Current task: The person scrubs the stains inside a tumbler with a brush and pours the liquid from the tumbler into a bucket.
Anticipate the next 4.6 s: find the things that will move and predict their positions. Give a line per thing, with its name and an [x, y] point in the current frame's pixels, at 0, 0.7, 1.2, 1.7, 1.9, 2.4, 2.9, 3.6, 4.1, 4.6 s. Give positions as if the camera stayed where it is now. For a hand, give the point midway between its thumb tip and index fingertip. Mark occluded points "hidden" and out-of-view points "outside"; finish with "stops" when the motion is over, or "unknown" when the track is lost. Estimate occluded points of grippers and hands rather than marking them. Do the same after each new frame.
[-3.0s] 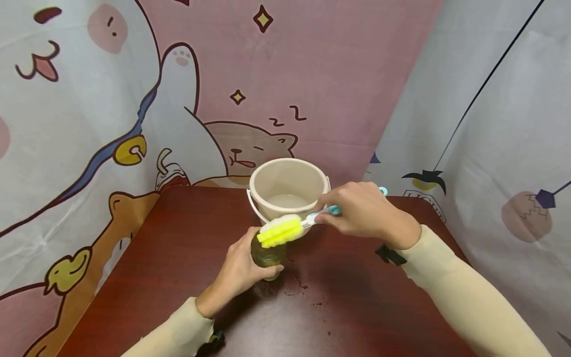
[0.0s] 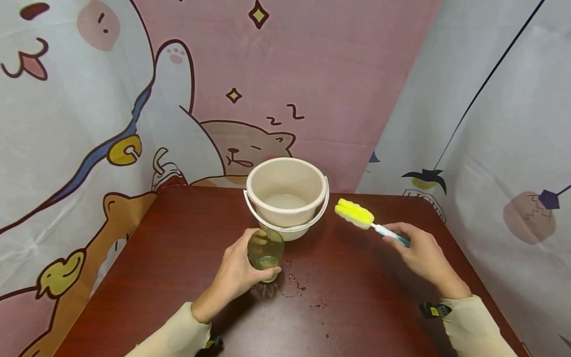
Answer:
yellow sponge brush with white and teal handle: [377, 227] [370, 225] [369, 227] [365, 231] [364, 233] [352, 223] stops
right hand: [389, 236] [382, 229] [379, 234] [376, 239] [375, 239] [368, 229] [354, 214] [339, 190] [331, 183] [320, 177]

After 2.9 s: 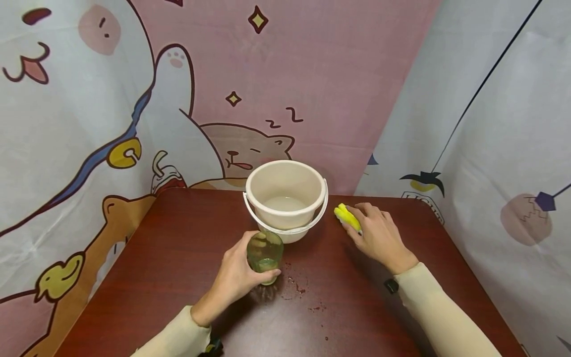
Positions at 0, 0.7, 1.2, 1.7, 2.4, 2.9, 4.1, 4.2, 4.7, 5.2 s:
green translucent tumbler: [265, 257] [265, 257] [265, 256] [265, 256] [265, 257] [266, 257] [264, 258] [262, 255] [251, 228] [243, 197]
left hand: [278, 255] [277, 255] [278, 256] [278, 256] [278, 256] [279, 256] [276, 256] [275, 253] [263, 226] [256, 194]
right hand: [353, 216] [338, 192] [330, 185] [319, 179] [307, 175] stops

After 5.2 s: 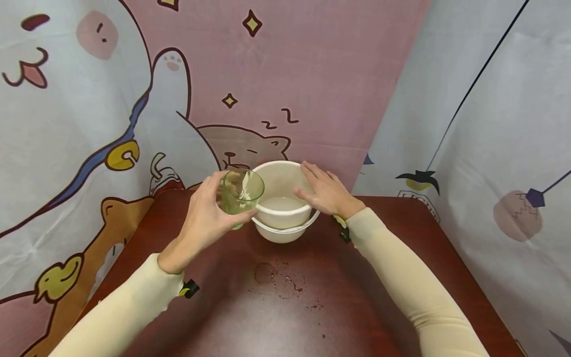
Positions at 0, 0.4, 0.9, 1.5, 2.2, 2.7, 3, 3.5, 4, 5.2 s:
green translucent tumbler: [239, 196] [246, 177] [249, 165] [252, 161] [252, 160] [252, 161] [253, 163] [258, 171] [258, 175] [246, 187]
left hand: [252, 193] [257, 177] [258, 166] [261, 162] [261, 161] [261, 160] [262, 162] [270, 165] [271, 171] [259, 177]

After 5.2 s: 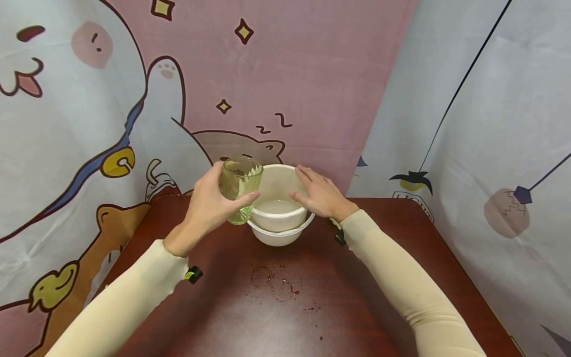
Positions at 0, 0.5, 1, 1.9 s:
green translucent tumbler: [240, 190] [245, 215] [256, 247] [263, 258]
left hand: [253, 180] [257, 205] [268, 240] [276, 257]

